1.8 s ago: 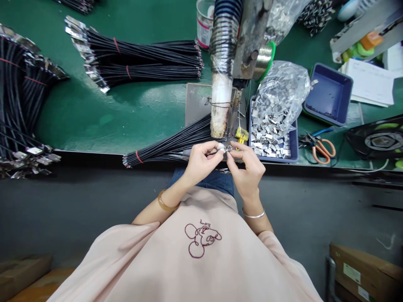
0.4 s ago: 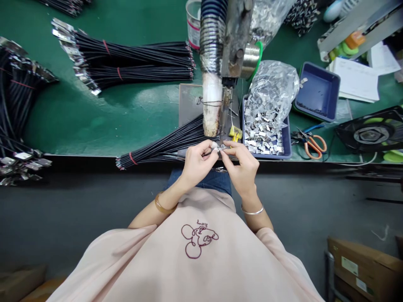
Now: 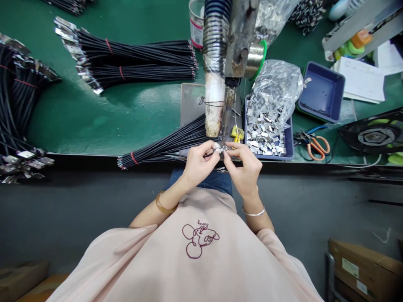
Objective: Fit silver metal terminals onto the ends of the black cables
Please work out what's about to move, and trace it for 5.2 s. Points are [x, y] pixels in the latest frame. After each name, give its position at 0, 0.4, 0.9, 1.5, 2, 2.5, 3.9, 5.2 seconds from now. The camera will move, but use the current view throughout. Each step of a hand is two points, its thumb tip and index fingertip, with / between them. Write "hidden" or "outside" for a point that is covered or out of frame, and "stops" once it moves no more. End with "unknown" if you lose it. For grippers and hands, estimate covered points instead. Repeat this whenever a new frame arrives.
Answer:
silver metal terminal: [224, 148] [223, 148] [224, 152] [222, 158] [222, 159] [223, 151] hidden hidden
silver metal terminal: hidden hidden hidden hidden hidden hidden [269, 144] [224, 154]
left hand: [218, 151]/[217, 156] [219, 152]/[219, 157] [219, 155]/[219, 159] [217, 161]/[216, 170] [220, 164]/[221, 166] [222, 155]/[219, 159] [213, 151]/[216, 152] [221, 159]/[221, 161]
right hand: [227, 154]/[224, 156] [226, 153]/[223, 154] [227, 157]/[225, 158] [233, 155]/[233, 156] [225, 161]/[225, 162] [228, 159]/[227, 160] [267, 143]/[269, 144] [226, 157]/[224, 158]

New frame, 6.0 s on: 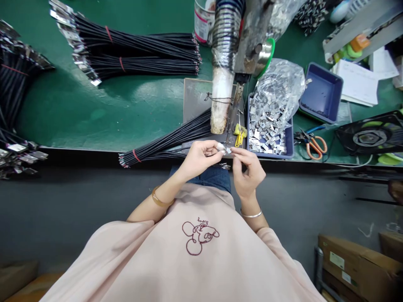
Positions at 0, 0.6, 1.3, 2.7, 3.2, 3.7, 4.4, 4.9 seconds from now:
right hand: [236, 158]/[233, 156] [228, 157]/[227, 158] [229, 153]/[227, 154] [230, 151]/[229, 152] [234, 153]/[234, 154] [232, 153]/[231, 153] [229, 155]/[229, 158] [232, 155]/[232, 156]

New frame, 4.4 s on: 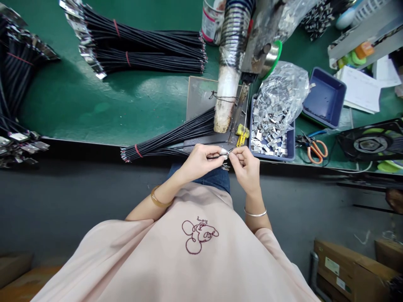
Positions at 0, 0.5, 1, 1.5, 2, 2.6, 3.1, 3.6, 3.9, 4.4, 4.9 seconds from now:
silver metal terminal: [228, 154] [230, 148] [229, 145] [229, 154] hidden hidden hidden hidden hidden hidden hidden
silver metal terminal: hidden hidden hidden hidden [267, 141] [260, 150] [228, 149] [229, 150] [229, 151] [235, 144] [229, 148]
left hand: [226, 159]/[225, 162] [229, 151]/[226, 155] [229, 148]/[225, 148] [227, 156]/[225, 160] [217, 141]/[217, 143] [224, 152]/[225, 154] [227, 154]/[225, 155] [227, 155]/[226, 157] [227, 155]/[227, 157] [227, 151]/[224, 156] [227, 150]/[225, 156]
right hand: [231, 154]/[231, 158] [234, 154]/[234, 155] [232, 150]/[230, 151] [263, 153]/[263, 153] [268, 137]/[271, 143] [265, 141]/[268, 148] [231, 151]/[229, 153] [232, 153]/[229, 153] [233, 154]/[229, 155] [240, 155]/[235, 151] [232, 155]/[232, 157]

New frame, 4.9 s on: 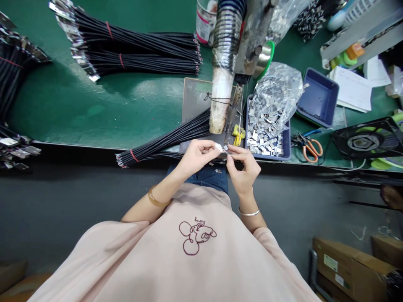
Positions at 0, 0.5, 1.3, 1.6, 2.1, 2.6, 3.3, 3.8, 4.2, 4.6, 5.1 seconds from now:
silver metal terminal: [225, 148] [225, 147] [225, 146] [225, 146] [225, 149] [227, 149] [226, 149] [226, 146] [228, 149] [225, 160] [225, 163]
left hand: [223, 151]/[221, 156] [221, 151]/[220, 154] [221, 149]/[219, 153] [221, 148]/[220, 153] [222, 152]/[219, 158] [223, 151]/[220, 157] [222, 152]/[219, 157] [222, 150]/[216, 156] [222, 151]/[218, 157] [224, 161]/[220, 164] [219, 175]/[222, 173]
right hand: [229, 156]/[229, 158] [228, 155]/[226, 156] [229, 151]/[227, 151] [227, 153]/[226, 154] [227, 156]/[226, 155] [229, 156]/[228, 156] [261, 166]/[262, 159] [230, 152]/[228, 152] [240, 153]/[241, 152] [228, 166]/[227, 167] [227, 159]/[229, 162]

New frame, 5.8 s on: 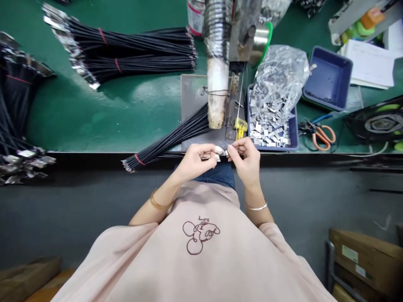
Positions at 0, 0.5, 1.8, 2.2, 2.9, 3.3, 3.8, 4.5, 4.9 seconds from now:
silver metal terminal: [225, 153] [227, 147] [226, 140] [227, 140] hidden hidden hidden hidden hidden
silver metal terminal: hidden hidden hidden hidden hidden [264, 135] [251, 147] [227, 147] [228, 149]
left hand: [220, 159]/[222, 158] [224, 148]/[217, 161] [223, 142]/[221, 147] [223, 144]/[221, 148] [214, 148]/[217, 149] [211, 133]/[214, 136] [223, 153]/[227, 153] [227, 152]/[224, 154] [223, 153]/[222, 158]
right hand: [228, 146]/[231, 149] [228, 153]/[229, 150] [230, 146]/[228, 147] [231, 149]/[231, 152] [258, 143]/[260, 142] [266, 134]/[267, 135] [255, 141]/[259, 146] [230, 150]/[228, 151] [233, 154]/[228, 152]

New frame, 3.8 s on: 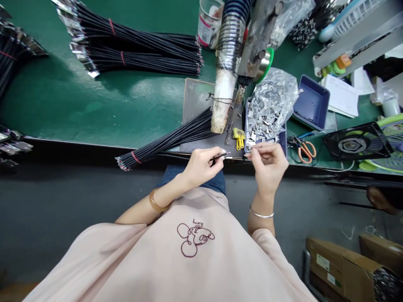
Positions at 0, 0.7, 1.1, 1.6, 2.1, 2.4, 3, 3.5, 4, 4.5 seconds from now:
silver metal terminal: [248, 154] [226, 152] [226, 153] [224, 151] [227, 153] [228, 149] [227, 147] stops
left hand: [221, 158]/[225, 158] [226, 156]/[223, 158] [221, 157]/[220, 162] [225, 156]/[221, 160] [225, 156]/[222, 158] [225, 152]/[225, 154] [224, 151]/[225, 152] stops
right hand: [252, 149]/[256, 154] [229, 154]/[227, 156] [231, 158]/[226, 157] [227, 156]/[225, 155] [228, 159]/[228, 156] [233, 156]/[233, 156] [230, 155]/[228, 156] stops

